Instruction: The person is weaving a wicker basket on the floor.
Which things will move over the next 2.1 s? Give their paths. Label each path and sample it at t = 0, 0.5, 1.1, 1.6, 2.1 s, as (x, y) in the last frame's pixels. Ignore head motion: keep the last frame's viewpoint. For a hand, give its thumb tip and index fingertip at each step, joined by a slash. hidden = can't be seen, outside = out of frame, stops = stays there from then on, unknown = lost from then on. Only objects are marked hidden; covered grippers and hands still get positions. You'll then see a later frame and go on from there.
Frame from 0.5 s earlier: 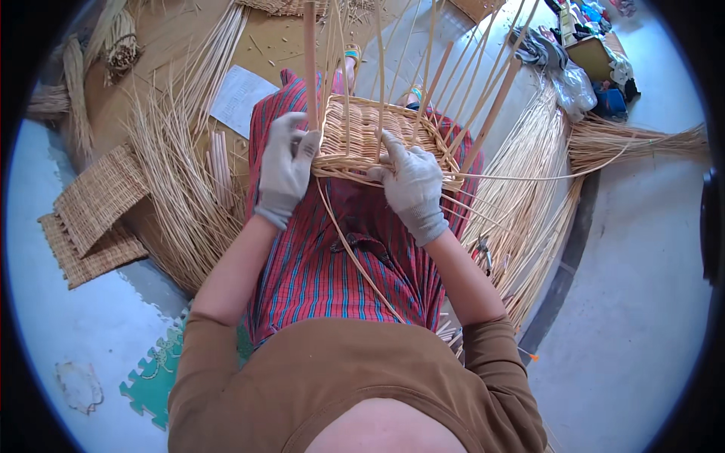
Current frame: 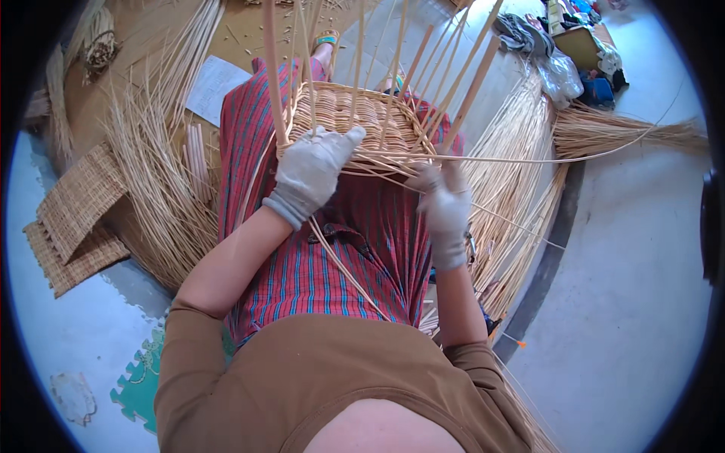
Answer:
unfinished wicker basket: (358, 128) (358, 129) (375, 121) (367, 112) (363, 127)
left hand: (343, 160)/(359, 126) (339, 163)/(365, 132) (353, 140)/(371, 104) (346, 116)/(367, 94) (338, 148)/(355, 128)
right hand: (425, 166)/(432, 151) (383, 53)/(424, 2) (379, 150)/(411, 113) (371, 121)/(401, 94) (366, 192)/(387, 149)

